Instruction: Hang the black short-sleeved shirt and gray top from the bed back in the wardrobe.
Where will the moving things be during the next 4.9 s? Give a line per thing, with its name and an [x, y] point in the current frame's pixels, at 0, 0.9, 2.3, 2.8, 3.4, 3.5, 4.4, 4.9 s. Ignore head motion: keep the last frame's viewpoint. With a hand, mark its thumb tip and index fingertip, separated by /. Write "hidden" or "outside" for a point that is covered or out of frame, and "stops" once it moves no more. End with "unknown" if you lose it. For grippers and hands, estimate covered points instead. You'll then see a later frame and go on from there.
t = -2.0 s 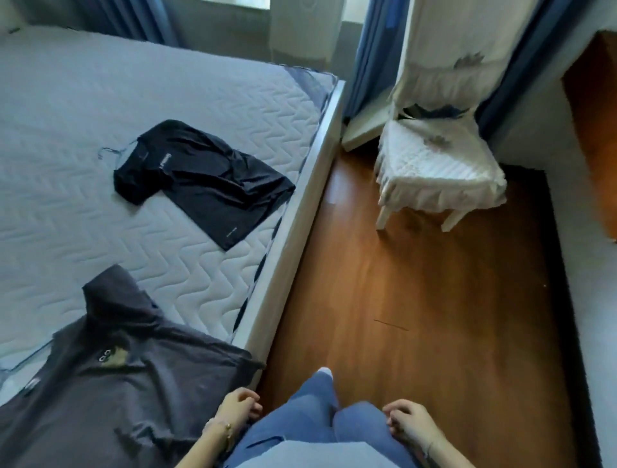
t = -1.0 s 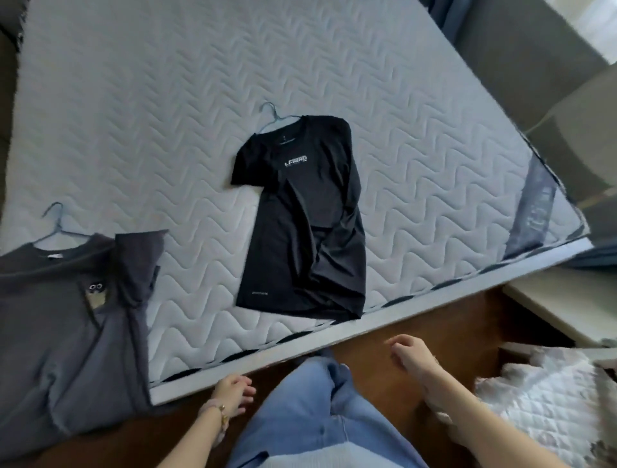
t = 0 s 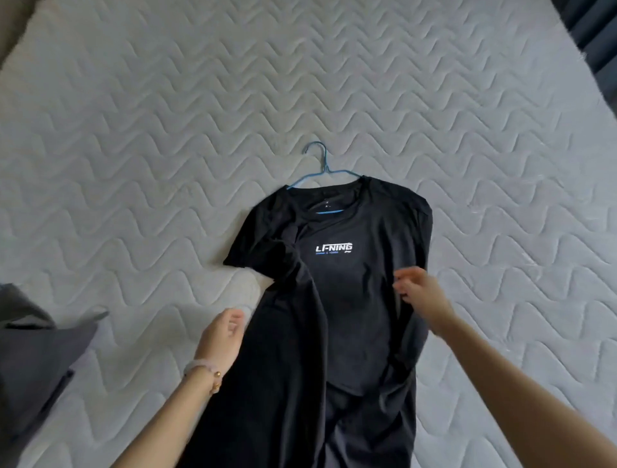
black short-sleeved shirt on blue hanger: [328, 328] [355, 304] hidden hidden hidden hidden outside outside
gray top on blue hanger: [34, 367] [34, 367] [34, 367] [34, 367] [34, 367] [34, 367] [34, 367] outside
left hand: [238, 325]/[244, 317] [224, 329]/[224, 303] outside unknown
right hand: [396, 283]/[389, 274] [366, 203]/[373, 202] unknown

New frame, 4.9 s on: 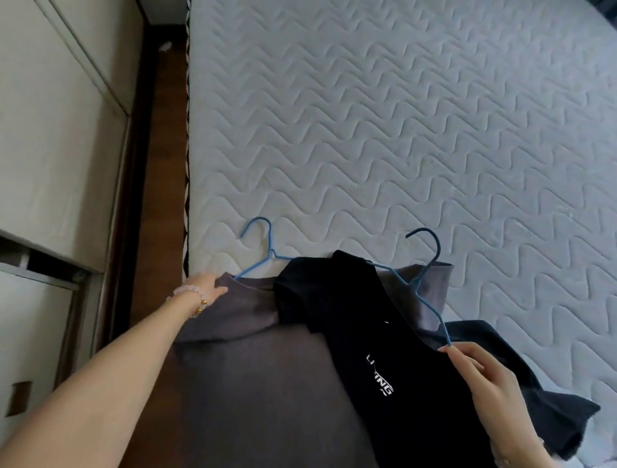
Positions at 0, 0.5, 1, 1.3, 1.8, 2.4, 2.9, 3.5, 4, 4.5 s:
black short-sleeved shirt on blue hanger: [415, 386] [415, 349] [360, 315] outside hidden hidden hidden hidden hidden hidden
gray top on blue hanger: [265, 386] [240, 381] outside hidden hidden hidden hidden hidden hidden hidden
left hand: [226, 286]/[219, 278] [128, 295]/[122, 311] unknown
right hand: [442, 352]/[433, 360] [495, 330]/[483, 342] unknown

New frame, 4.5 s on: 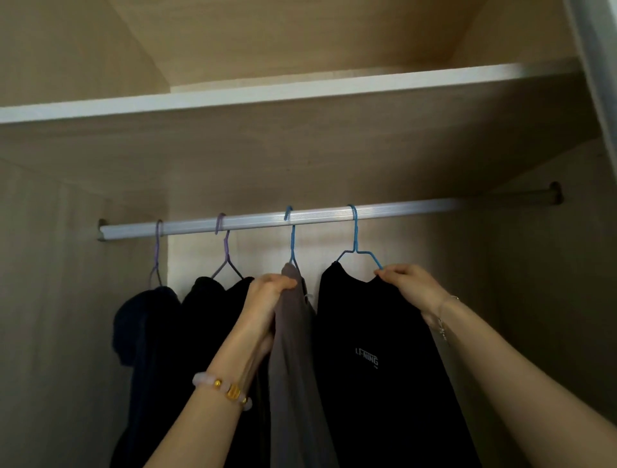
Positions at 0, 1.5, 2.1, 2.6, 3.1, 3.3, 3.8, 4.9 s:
black long pants on purple hanger: [210, 347] [210, 347] [210, 347] [210, 347] [210, 347] [210, 347] [228, 406] [264, 410]
black short-sleeved shirt on blue hanger: [386, 376] [434, 434] [495, 425] [517, 428] outside stops
gray top on blue hanger: [294, 381] [291, 416] [361, 407] [388, 408] [333, 424] [333, 424] [347, 408] [368, 406]
left hand: [298, 282]/[299, 285] [298, 296]/[305, 283] [351, 299]/[356, 280] [374, 290]/[364, 270] [285, 290]/[284, 257] [219, 282]/[212, 250] [219, 306]/[238, 292] [209, 278]/[196, 242]
right hand: [375, 272]/[368, 276] [475, 269]/[463, 265] [504, 276]/[491, 273] [509, 272]/[499, 270] [364, 240]/[372, 227] [304, 269]/[333, 250] [358, 298]/[345, 285] [360, 298]/[350, 277]

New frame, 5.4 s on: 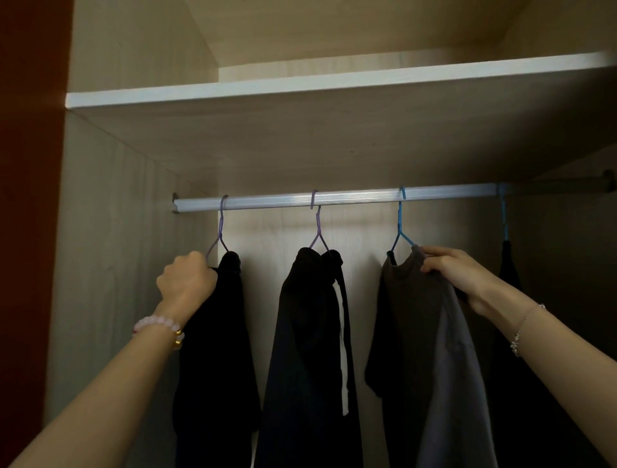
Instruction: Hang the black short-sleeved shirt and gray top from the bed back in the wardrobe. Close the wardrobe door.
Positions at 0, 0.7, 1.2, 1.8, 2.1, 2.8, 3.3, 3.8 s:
dark shorts on purple hanger: [217, 367] [207, 368] [225, 367] hidden hidden [208, 443] [208, 443] hidden
gray top on blue hanger: [429, 367] [434, 370] [438, 379] [454, 412] [454, 412] [454, 412] hidden hidden
white sliding wardrobe door: outside outside outside outside outside outside outside [185, 424]
left hand: [202, 272]/[196, 269] [197, 269]/[194, 273] [226, 264]/[206, 259] outside outside outside outside outside
right hand: [419, 269]/[409, 250] [428, 270]/[414, 251] [435, 264]/[427, 253] outside outside outside outside outside

